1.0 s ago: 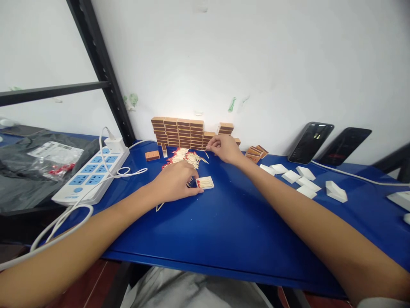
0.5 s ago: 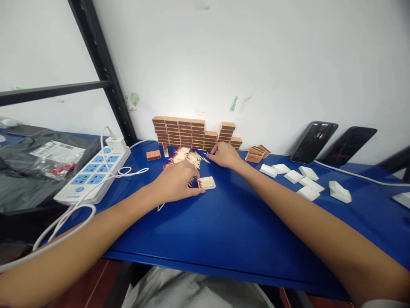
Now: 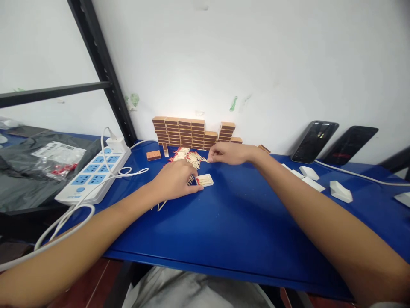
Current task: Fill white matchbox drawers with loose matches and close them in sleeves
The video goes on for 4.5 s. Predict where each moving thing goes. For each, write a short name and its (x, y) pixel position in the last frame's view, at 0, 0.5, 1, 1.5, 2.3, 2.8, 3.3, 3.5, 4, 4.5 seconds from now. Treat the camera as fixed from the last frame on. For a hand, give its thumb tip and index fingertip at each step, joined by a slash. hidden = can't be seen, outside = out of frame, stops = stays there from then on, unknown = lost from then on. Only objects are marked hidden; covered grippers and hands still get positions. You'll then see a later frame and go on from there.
red-tipped wooden match: (207, 160) (205, 160) (207, 160) (203, 177) hidden hidden hidden hidden hidden hidden
red-tipped wooden match: hidden hidden hidden hidden hidden (202, 158) (206, 159) (207, 161) (211, 160) (205, 173)
right hand: (209, 161)/(211, 164) (208, 163)/(208, 166) (211, 160)/(210, 164) (211, 176)/(207, 180) (204, 154)/(204, 155) (202, 157)/(205, 162) (210, 162)/(215, 164) (210, 163)/(213, 165) (219, 162)/(222, 166) (210, 174)/(211, 179)

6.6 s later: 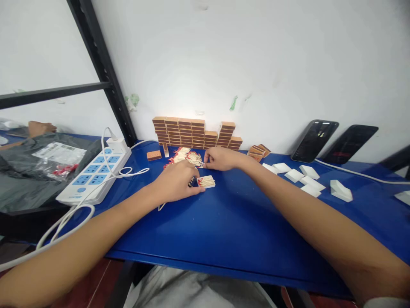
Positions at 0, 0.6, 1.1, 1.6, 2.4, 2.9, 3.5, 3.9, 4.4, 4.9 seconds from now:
red-tipped wooden match: hidden (203, 166) (204, 167) (206, 163) (206, 178) hidden hidden hidden hidden hidden
red-tipped wooden match: hidden hidden hidden hidden hidden hidden (202, 166) (203, 168) (207, 177) hidden
right hand: (206, 167)/(206, 166) (206, 163)/(206, 166) (204, 166)/(206, 166) (210, 166)/(213, 170) (213, 179)/(212, 182) (201, 165)/(206, 165) (202, 168)/(203, 168) (203, 170)/(207, 172) (215, 178)/(217, 178) (201, 158)/(204, 160)

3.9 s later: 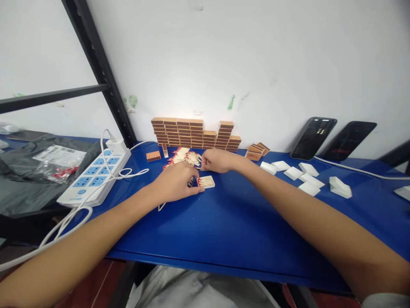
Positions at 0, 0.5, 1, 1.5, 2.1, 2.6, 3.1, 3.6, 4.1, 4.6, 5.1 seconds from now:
red-tipped wooden match: (202, 168) (206, 177) hidden hidden hidden hidden hidden hidden hidden hidden hidden
red-tipped wooden match: hidden hidden hidden hidden hidden hidden hidden (202, 160) (206, 163) (212, 168) (206, 179)
right hand: (202, 170)/(206, 171) (214, 177)/(216, 178) (200, 157)/(203, 159) (205, 169)/(213, 171) (205, 167)/(211, 169) (216, 172)/(221, 173) (214, 177)/(210, 180) (201, 161)/(206, 164) (212, 169)/(216, 169) (220, 175)/(223, 174) (215, 182)/(213, 183)

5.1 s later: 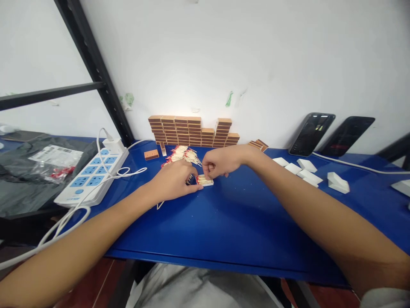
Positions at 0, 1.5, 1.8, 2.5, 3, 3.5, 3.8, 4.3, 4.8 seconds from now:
white matchbox drawer with matches: (205, 181) (215, 189) (215, 190) (219, 191) stops
left hand: (201, 187)/(196, 180) (212, 197)/(207, 188) (211, 195)/(210, 185) (212, 194)/(213, 193) (212, 192)/(216, 191) (212, 195)/(216, 192) stops
right hand: (214, 180)/(211, 181) (216, 181)/(219, 186) (217, 187)/(218, 187) (222, 188)/(223, 190) (224, 189)/(224, 192) (227, 187)/(225, 189) (222, 192)/(224, 192) (224, 190)/(222, 193) (225, 195)/(224, 198)

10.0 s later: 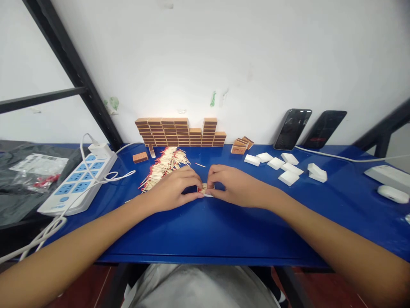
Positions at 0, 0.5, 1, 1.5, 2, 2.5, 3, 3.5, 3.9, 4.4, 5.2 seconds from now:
white matchbox drawer with matches: (206, 191) (207, 190) (206, 190) (206, 189) (206, 188) (203, 189) (203, 188) (203, 189) (202, 188) (199, 184) (202, 187)
red-tipped wooden match: (201, 165) (201, 165) (201, 165) (201, 165) (201, 165) (198, 164) (191, 159) (191, 161) (191, 160) (202, 174) (201, 183)
left hand: (203, 196)/(203, 192) (203, 196)/(202, 193) (203, 195)/(204, 187) (203, 196)/(206, 181) (202, 195)/(206, 182) (201, 199)/(202, 182) (202, 198)/(198, 186) (201, 198)/(196, 188) (200, 197)/(195, 187) (198, 192)/(194, 183) (200, 194)/(197, 185)
right hand: (207, 192)/(209, 194) (212, 188)/(210, 191) (212, 190)/(211, 191) (212, 185)/(212, 187) (208, 185)/(211, 186) (200, 166)/(204, 168) (187, 161)/(194, 166) (194, 162)/(196, 165) (196, 160)/(197, 163) (208, 172)/(211, 175) (207, 184)/(209, 186)

